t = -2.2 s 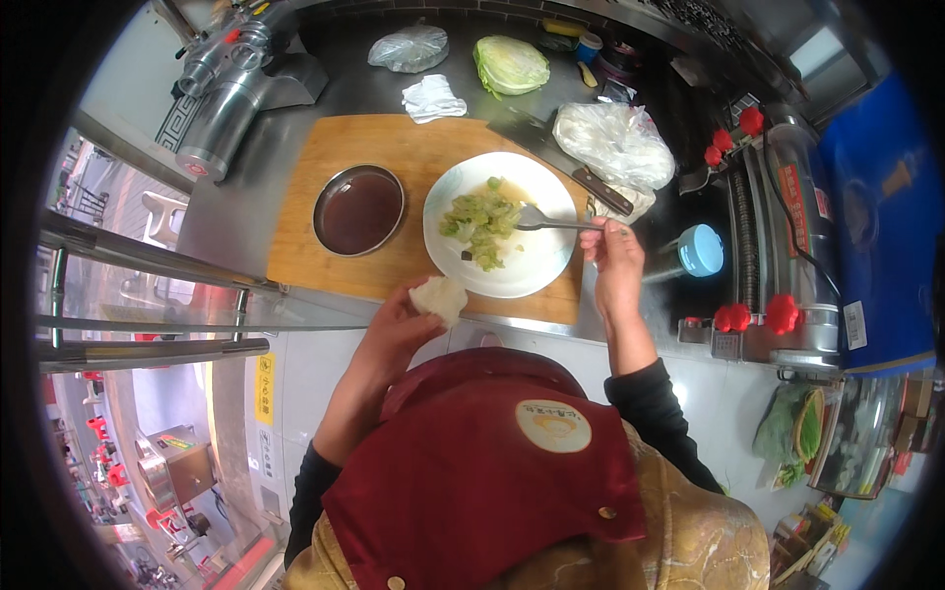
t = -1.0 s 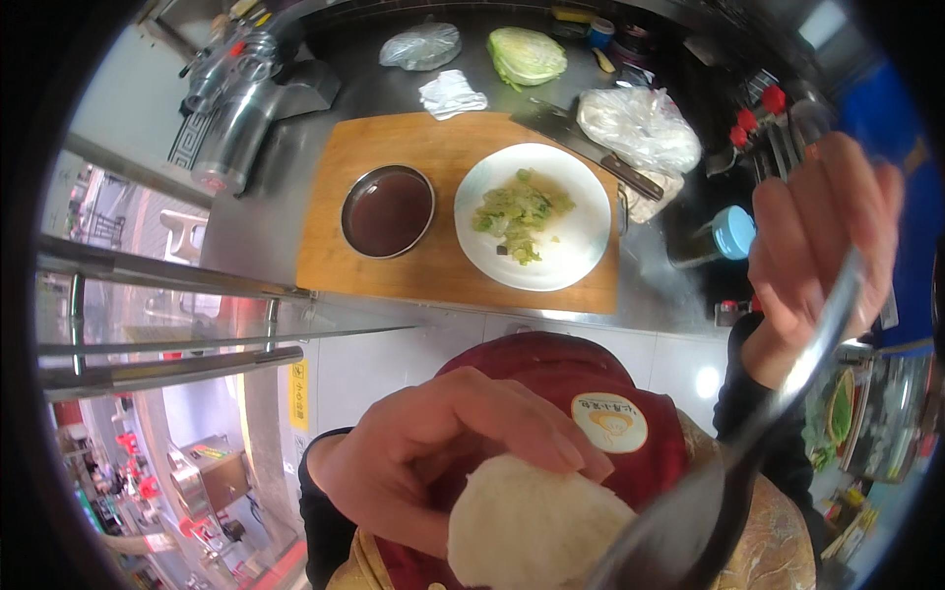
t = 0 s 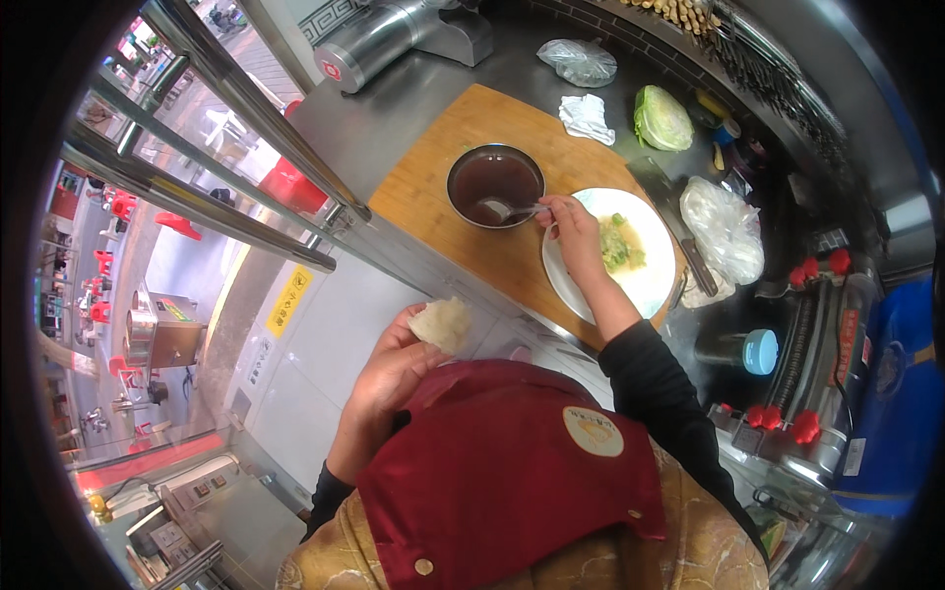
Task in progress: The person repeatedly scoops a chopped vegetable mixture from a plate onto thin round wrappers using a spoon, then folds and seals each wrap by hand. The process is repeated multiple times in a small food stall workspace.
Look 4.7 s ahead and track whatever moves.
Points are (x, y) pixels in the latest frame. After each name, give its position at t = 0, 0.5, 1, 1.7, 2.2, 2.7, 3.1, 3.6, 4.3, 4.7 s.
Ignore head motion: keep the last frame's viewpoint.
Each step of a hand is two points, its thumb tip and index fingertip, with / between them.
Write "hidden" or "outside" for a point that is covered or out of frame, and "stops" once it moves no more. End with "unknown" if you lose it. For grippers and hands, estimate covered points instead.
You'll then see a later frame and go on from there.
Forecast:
metal spoon: (520, 211) (543, 210) (574, 195) (907, 464) (618, 168) (529, 206) (525, 215) (533, 214) (576, 213) (580, 180)
white steamed bun: (442, 324) (455, 298) (475, 260) (470, 287) (452, 284) (440, 293) (430, 287) (430, 285) (466, 260) (491, 227)
left hand: (433, 347)/(437, 305) (449, 316)/(453, 281) (470, 282)/(474, 245) (475, 307)/(473, 267) (446, 305)/(449, 265) (434, 314)/(438, 277) (424, 306)/(430, 271) (423, 304)/(430, 268) (459, 278)/(464, 248) (485, 250)/(489, 198)
right hand: (556, 202)/(541, 202) (592, 203)/(577, 203) (646, 179)/(624, 181) unknown

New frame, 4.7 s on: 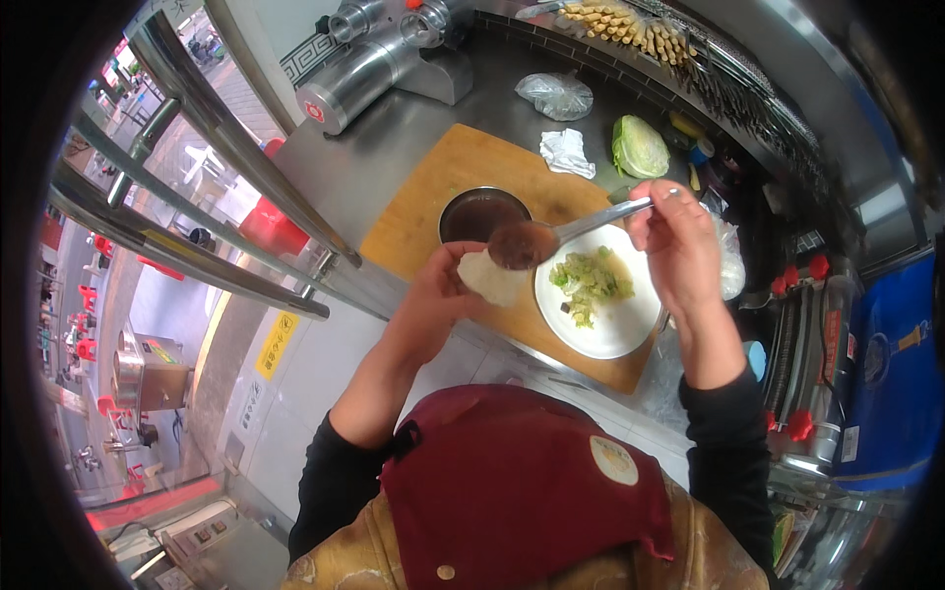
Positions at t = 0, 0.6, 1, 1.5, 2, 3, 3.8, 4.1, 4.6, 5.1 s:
metal spoon: (576, 227) (876, 402) (737, 332) (507, 252) (501, 266) (501, 266) (501, 266) (501, 266) (501, 266) (494, 255)
white steamed bun: (490, 276) (501, 361) (467, 341) (434, 329) (433, 311) (490, 357) (530, 368) (535, 361) (477, 358) (437, 364)
small morsel of white bun: hidden hidden hidden hidden hidden hidden (640, 345) (697, 396) hidden hidden
left hand: (487, 298)/(486, 246) (492, 386)/(504, 326) (466, 370)/(472, 317) (428, 352)/(429, 306) (427, 342)/(426, 281) (488, 382)/(493, 338) (522, 382)/(540, 359) (527, 370)/(549, 349) (469, 371)/(484, 350) (434, 371)/(444, 353)
right hand: (662, 187)/(634, 193) (927, 247)/(905, 293) (856, 179)/(838, 201) (534, 297)/(517, 277) (563, 295)/(559, 261) (526, 377)/(520, 351) (642, 356)/(642, 340) (705, 407)/(707, 381) (630, 373)/(630, 349) (510, 280)/(497, 266)

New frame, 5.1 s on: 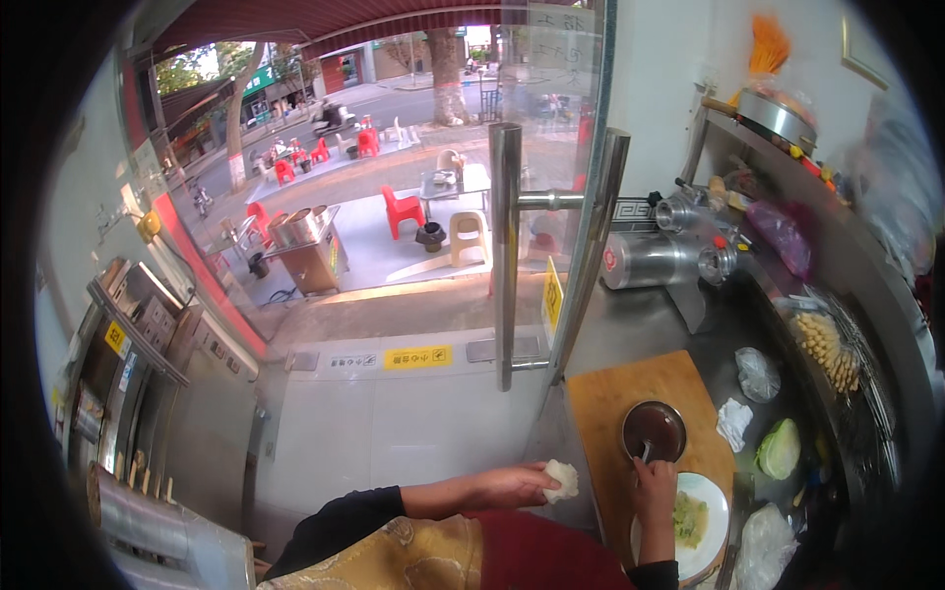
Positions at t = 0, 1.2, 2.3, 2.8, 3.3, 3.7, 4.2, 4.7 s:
metal spoon: (645, 453) (733, 567) (664, 559) (668, 555) (706, 559) (758, 573) outside outside
white steamed bun: (560, 481) (598, 502) (595, 515) (598, 509) (622, 516) (641, 530) (613, 529) (611, 535)
left hand: (556, 481)/(569, 479) (594, 501)/(606, 499) (592, 516)/(603, 509) (594, 509)/(605, 505) (615, 520)/(630, 514) (628, 539)/(649, 531) (603, 534)/(620, 524) (602, 541)/(619, 530)
right hand: (638, 476)/(640, 460) (780, 579)/(757, 576) (672, 564)/(666, 563) (672, 567)/(668, 562) (715, 578)/(710, 570) (805, 585)/(785, 582) unknown

